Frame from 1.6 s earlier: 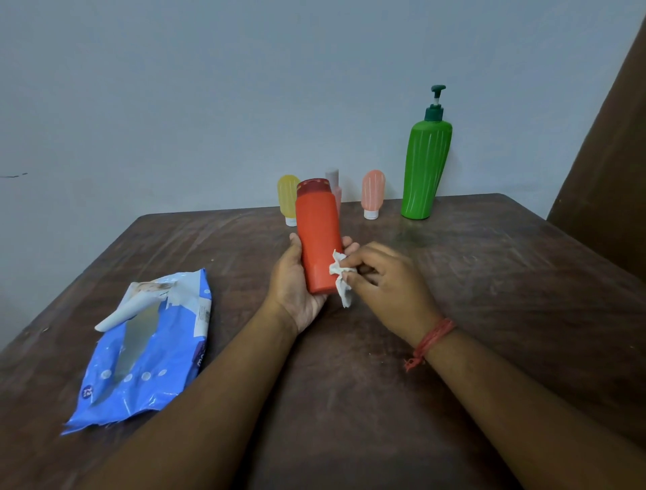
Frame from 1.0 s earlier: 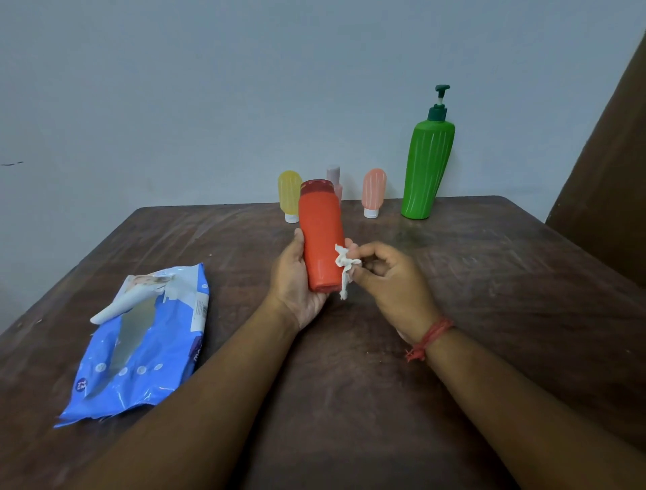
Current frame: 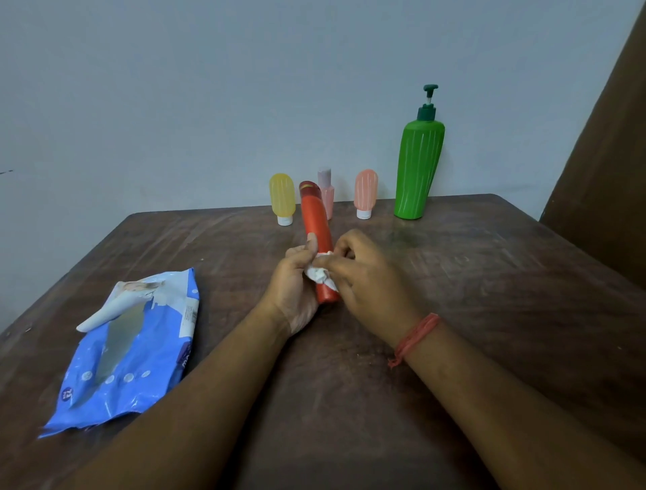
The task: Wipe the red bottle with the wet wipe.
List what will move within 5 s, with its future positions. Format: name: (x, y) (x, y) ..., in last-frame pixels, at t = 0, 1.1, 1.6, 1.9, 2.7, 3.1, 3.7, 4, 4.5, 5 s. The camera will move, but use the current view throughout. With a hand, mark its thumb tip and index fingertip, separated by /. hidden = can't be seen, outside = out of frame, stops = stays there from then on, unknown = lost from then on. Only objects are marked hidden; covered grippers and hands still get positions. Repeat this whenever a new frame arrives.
red bottle: (319, 238) (310, 243) (290, 252) (296, 252) (298, 246) (326, 235) (332, 237) (367, 257) (371, 259) (348, 245)
white wet wipe: (320, 273) (311, 276) (310, 278) (311, 274) (317, 275) (334, 264) (356, 237) (412, 205) (411, 202) (381, 237)
left hand: (318, 236)/(328, 244) (291, 237)/(328, 246) (267, 241)/(317, 250) (277, 240)/(319, 254) (276, 234)/(312, 245) (300, 228)/(343, 241) (312, 226)/(349, 242) (345, 242)/(366, 262) (348, 245)/(366, 265) (327, 233)/(363, 252)
right hand: (323, 267)/(324, 267) (328, 278)/(314, 272) (318, 277)/(313, 278) (317, 266)/(322, 277) (326, 270)/(324, 279) (345, 255)/(340, 253) (357, 251)/(353, 219) (424, 209)/(412, 191) (418, 205)/(412, 199) (379, 234)/(385, 230)

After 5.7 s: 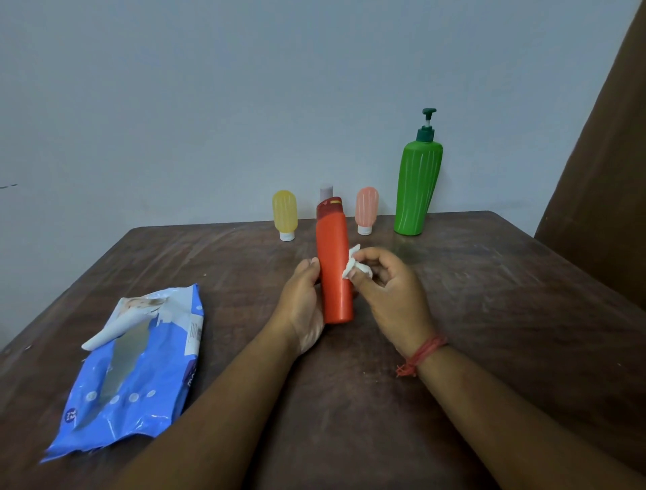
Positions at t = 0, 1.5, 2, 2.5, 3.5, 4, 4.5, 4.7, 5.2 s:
red bottle: (334, 260) (349, 281) (351, 282) (354, 284) (352, 284) (338, 276) (348, 283) (353, 283) (336, 276)
white wet wipe: (355, 265) (373, 219) (369, 223) (360, 215) (382, 247) (350, 245) (340, 261) (339, 248) (344, 261)
left hand: (321, 261)/(338, 262) (325, 248)/(370, 277) (329, 249)/(371, 277) (333, 250)/(368, 281) (326, 250)/(374, 280) (310, 245)/(362, 264) (323, 245)/(369, 275) (331, 245)/(374, 273) (313, 251)/(354, 261)
right hand: (350, 268)/(352, 259) (380, 245)/(365, 226) (379, 239)/(369, 224) (378, 243)/(363, 222) (381, 247)/(382, 236) (369, 254)/(354, 242) (359, 262)/(336, 247) (356, 261)/(339, 254) (360, 267)/(351, 258)

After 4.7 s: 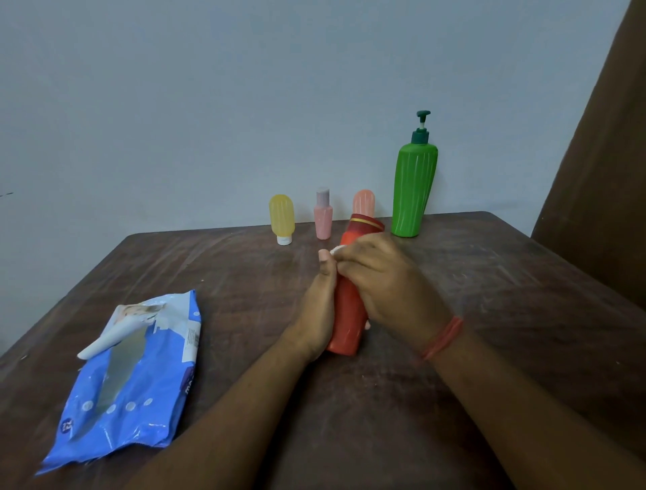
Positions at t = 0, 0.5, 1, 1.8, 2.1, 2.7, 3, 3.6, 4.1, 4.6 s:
red bottle: (350, 286) (334, 279) (331, 278) (315, 273) (302, 274) (329, 278) (329, 277) (318, 275) (312, 276) (320, 277)
white wet wipe: (336, 252) (341, 264) (352, 266) (342, 292) (340, 315) (330, 285) (319, 300) (329, 323) (334, 300) (327, 299)
left hand: (327, 249)/(371, 275) (310, 255)/(351, 264) (303, 258)/(337, 265) (290, 257)/(333, 263) (276, 259)/(321, 260) (310, 253)/(347, 268) (320, 250)/(335, 262) (295, 253)/(328, 265) (285, 255)/(332, 267) (296, 255)/(337, 264)
right hand: (353, 264)/(336, 258) (357, 270)/(348, 261) (358, 269)/(355, 267) (340, 285)/(343, 286) (337, 301)/(338, 299) (338, 287)/(331, 281) (334, 297)/(322, 294) (341, 322)/(335, 323) (341, 300)/(337, 300) (342, 295)/(335, 297)

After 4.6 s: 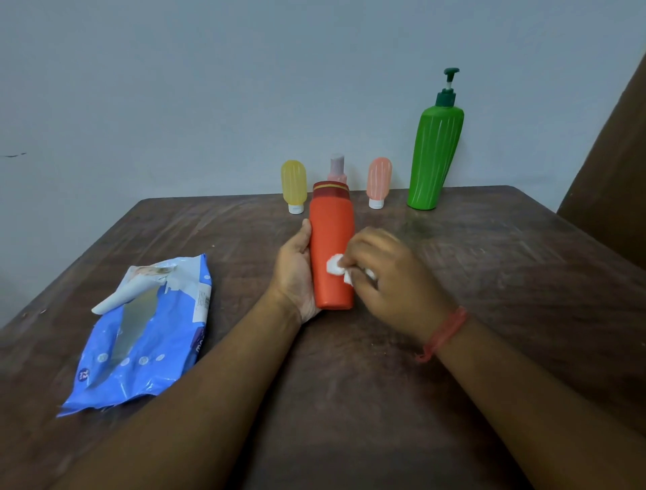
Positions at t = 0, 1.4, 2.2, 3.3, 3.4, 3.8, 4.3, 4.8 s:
red bottle: (332, 245) (302, 237) (349, 248) (377, 262) (378, 266) (368, 261) (328, 237) (330, 226)
white wet wipe: (339, 267) (307, 286) (350, 236) (405, 191) (393, 192) (415, 202) (356, 261) (358, 253)
left hand: (308, 221)/(350, 233) (275, 216)/(329, 220) (331, 217)/(368, 235) (365, 229)/(387, 240) (367, 230)/(389, 241) (357, 227)/(377, 239) (304, 211)/(331, 213) (301, 213)/(331, 214)
right hand: (355, 263)/(347, 265) (322, 272)/(323, 284) (368, 234)/(360, 234) (417, 194)/(398, 180) (406, 200)/(389, 178) (393, 200)/(404, 214) (352, 250)/(348, 259) (352, 248)/(348, 232)

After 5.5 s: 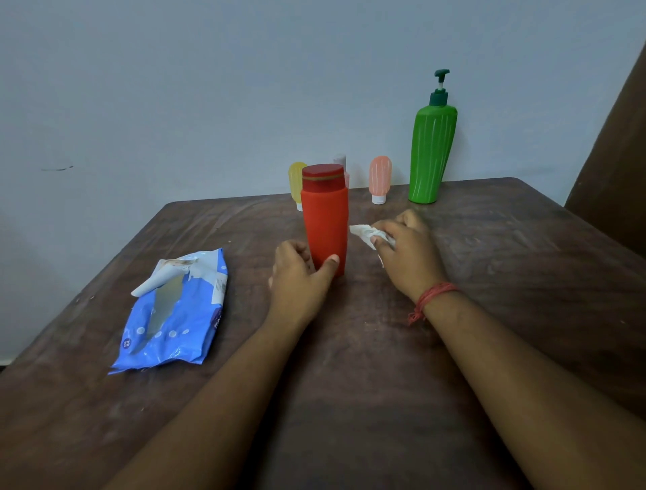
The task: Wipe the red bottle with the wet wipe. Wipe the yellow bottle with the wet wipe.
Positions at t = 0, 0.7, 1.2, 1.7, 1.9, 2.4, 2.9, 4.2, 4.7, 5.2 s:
red bottle: (325, 220) (325, 218) (273, 192) (256, 175) (255, 173) (253, 171) stops
white wet wipe: (369, 235) (364, 240) (366, 236) (360, 236) (358, 237) (358, 239) (354, 242) (376, 233) (371, 205) (354, 216)
small yellow bottle with white cap: (297, 185) (297, 185) (297, 185) (297, 185) (297, 185) (297, 185) (297, 185) (334, 226) (344, 235) (346, 241)
left hand: (335, 254)/(308, 251) (346, 262)/(306, 248) (295, 231)/(259, 218) (276, 211)/(242, 200) (275, 208)/(241, 197) (274, 205)/(241, 193) (288, 206)/(257, 201) (341, 252)/(328, 245) (348, 261)/(330, 257) (352, 264)/(336, 257)
right hand: (376, 236)/(372, 224) (368, 238)/(366, 229) (372, 233)/(370, 225) (367, 233)/(362, 222) (365, 233)/(359, 224) (364, 235)/(359, 226) (359, 239)/(354, 232) (383, 223)/(381, 218) (383, 208)/(382, 198) (374, 220)/(365, 212)

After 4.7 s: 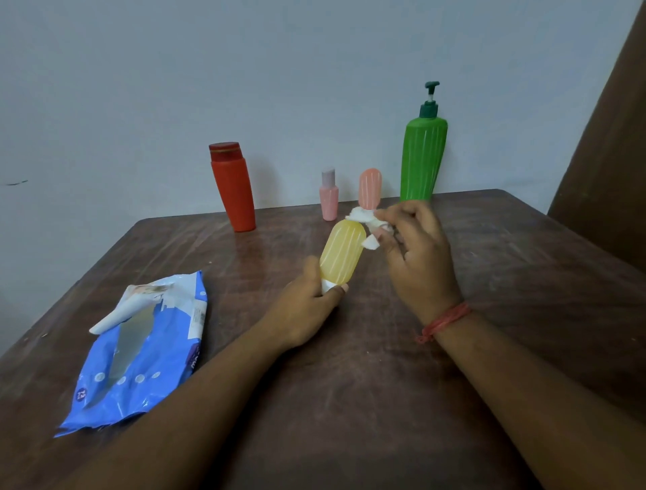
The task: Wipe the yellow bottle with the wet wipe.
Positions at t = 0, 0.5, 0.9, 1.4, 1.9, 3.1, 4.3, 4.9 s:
white wet wipe: (368, 222) (350, 233) (351, 230) (344, 245) (354, 254) (385, 249) (373, 231) (376, 236)
small yellow bottle with white cap: (341, 256) (344, 262) (350, 264) (349, 270) (356, 273) (352, 254) stops
left hand: (344, 282)/(325, 278) (349, 286)/(332, 278) (353, 289)/(333, 284) (354, 291)/(335, 285) (356, 293)/(338, 286) (361, 279)/(350, 263) (358, 277)/(348, 271) (355, 276)/(344, 272)
right hand: (382, 225)/(380, 214) (372, 237)/(362, 229) (371, 234)/(362, 229) (364, 240)/(356, 240) (377, 252)/(361, 248) (375, 239)/(366, 227) (379, 232)/(372, 228) (384, 233)/(375, 228)

